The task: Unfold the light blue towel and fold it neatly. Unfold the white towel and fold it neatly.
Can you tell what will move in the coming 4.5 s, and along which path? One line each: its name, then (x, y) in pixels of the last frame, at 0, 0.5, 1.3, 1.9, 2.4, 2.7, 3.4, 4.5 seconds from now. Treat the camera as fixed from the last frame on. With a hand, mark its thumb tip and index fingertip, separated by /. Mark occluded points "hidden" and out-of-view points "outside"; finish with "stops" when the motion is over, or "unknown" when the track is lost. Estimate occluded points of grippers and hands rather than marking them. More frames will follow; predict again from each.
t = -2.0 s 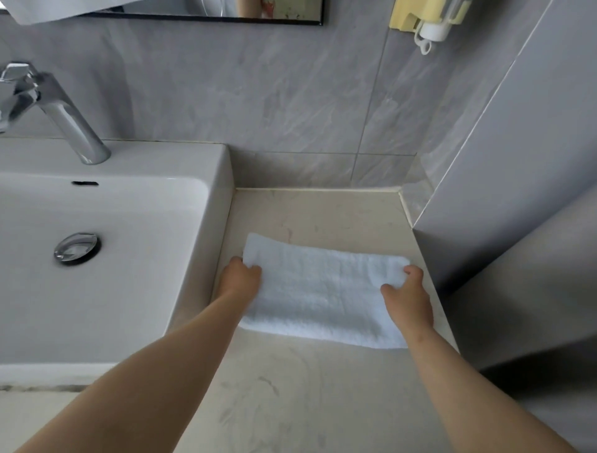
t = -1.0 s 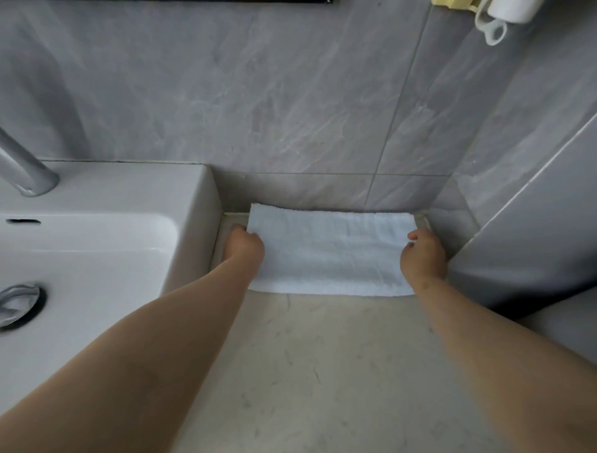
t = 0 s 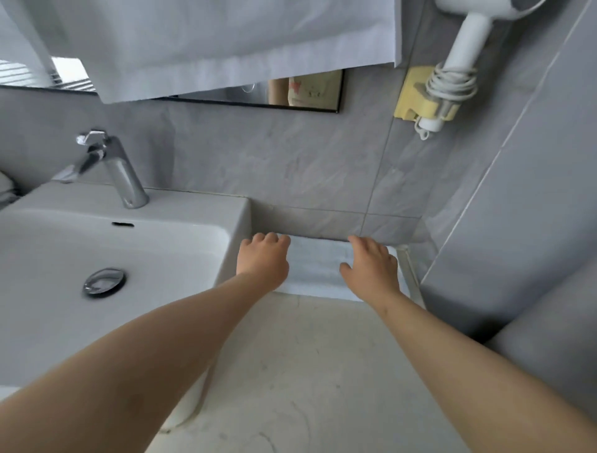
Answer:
left hand: (279, 251)/(285, 234) (184, 231)/(192, 208) outside outside outside outside outside outside
right hand: (345, 259)/(351, 234) (254, 236)/(258, 204) outside outside outside outside outside outside

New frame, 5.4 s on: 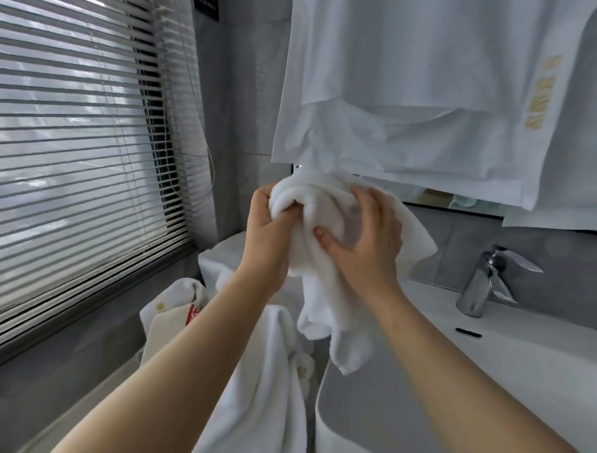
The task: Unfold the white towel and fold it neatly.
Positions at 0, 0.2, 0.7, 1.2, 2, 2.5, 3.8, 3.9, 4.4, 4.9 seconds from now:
white towel: (326, 262) (341, 304) (386, 374) outside outside outside outside outside outside outside
left hand: (301, 200)/(292, 190) (320, 231)/(318, 219) (379, 286)/(370, 268) outside outside outside outside outside outside outside
right hand: (318, 226)/(348, 183) (339, 252)/(361, 211) (406, 295)/(425, 305) outside unknown

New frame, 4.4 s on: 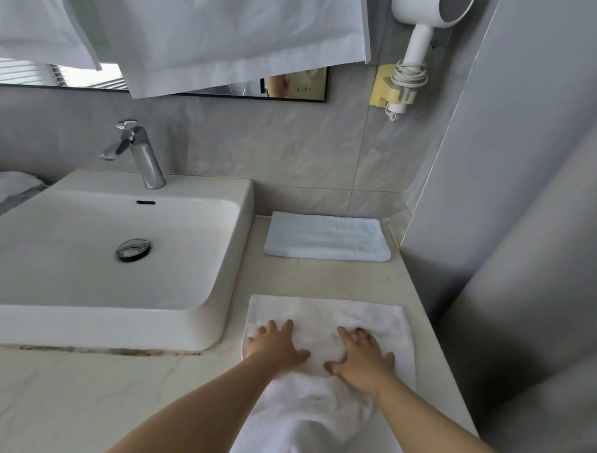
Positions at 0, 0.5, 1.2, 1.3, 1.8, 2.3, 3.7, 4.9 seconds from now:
white towel: (322, 378) (321, 356) (320, 341) (321, 345) (322, 370) (316, 384) (323, 403) (321, 396)
left hand: (308, 348)/(290, 317) (307, 347)/(295, 293) (305, 319)/(293, 279) (304, 318)/(292, 280) (287, 340)/(297, 328) (278, 382)/(275, 345) (239, 419)/(216, 426) (256, 382)/(244, 323)
right hand: (324, 358)/(339, 321) (323, 342)/(334, 297) (326, 323)/(335, 281) (326, 322)/(337, 280) (344, 342)/(348, 320) (354, 414)/(354, 360) (404, 422)/(437, 421) (393, 394)/(417, 350)

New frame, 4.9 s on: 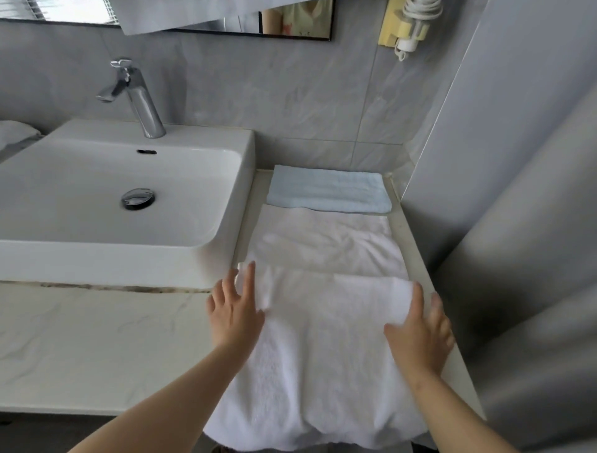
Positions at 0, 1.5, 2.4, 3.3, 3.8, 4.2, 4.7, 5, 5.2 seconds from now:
white towel: (322, 327) (318, 316) (320, 300) (327, 293) (320, 291) (313, 284) (325, 289) (326, 283) (326, 279)
left hand: (262, 315)/(250, 263) (284, 310)/(286, 306) (275, 328)/(283, 316) (280, 280)/(281, 262) (260, 266)/(268, 259) (265, 233)/(272, 237) (257, 226)/(264, 227) (264, 216)/(262, 222) (263, 213)/(265, 219)
right hand: (387, 326)/(413, 288) (343, 331)/(345, 331) (344, 310)/(348, 314) (351, 311)/(348, 290) (342, 311)/(350, 297) (339, 301)/(342, 291) (386, 243)/(381, 246) (389, 249)/(394, 254) (395, 243)/(393, 245)

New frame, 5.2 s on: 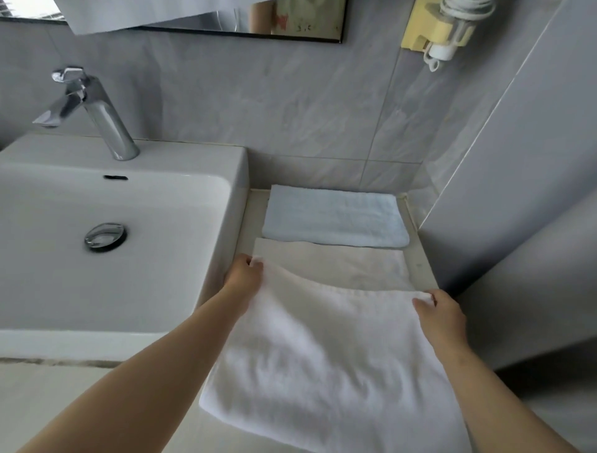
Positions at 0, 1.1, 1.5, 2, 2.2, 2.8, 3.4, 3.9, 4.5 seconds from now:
white towel: (334, 346) (335, 357) (339, 372) (336, 357) (341, 356) (342, 345) (351, 268) (356, 262) (346, 322)
left hand: (257, 258)/(259, 264) (252, 301)/(256, 302) (250, 275)/(252, 282) (257, 275)/(244, 272) (267, 281)/(251, 273) (263, 248)/(262, 262) (240, 172)/(232, 172) (210, 129)/(207, 129) (258, 230)/(262, 229)
right hand: (419, 299)/(416, 302) (408, 303)/(409, 302) (417, 295)/(421, 303) (408, 287)/(406, 289) (396, 291)/(404, 295) (413, 264)/(432, 279) (478, 182)/(480, 174) (540, 148)/(568, 133) (441, 240)/(439, 238)

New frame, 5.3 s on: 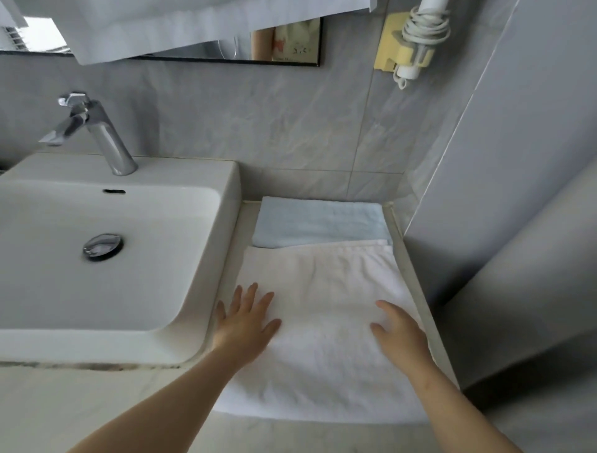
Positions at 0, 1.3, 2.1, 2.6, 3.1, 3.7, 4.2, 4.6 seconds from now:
white towel: (324, 327) (323, 353) (323, 360) (324, 358) (322, 351) (322, 347) (320, 351) (322, 354)
left hand: (276, 313)/(268, 283) (224, 393)/(198, 370) (239, 331)/(249, 323) (248, 327)/(235, 305) (311, 342)/(302, 308) (300, 335)/(295, 303) (291, 396)/(280, 387) (253, 418)/(247, 369)
right hand: (374, 319)/(378, 297) (420, 401)/(435, 390) (408, 343)/(407, 321) (350, 356)/(353, 324) (332, 355)/(334, 313) (336, 346)/(339, 313) (320, 400)/(322, 382) (369, 426)/(378, 395)

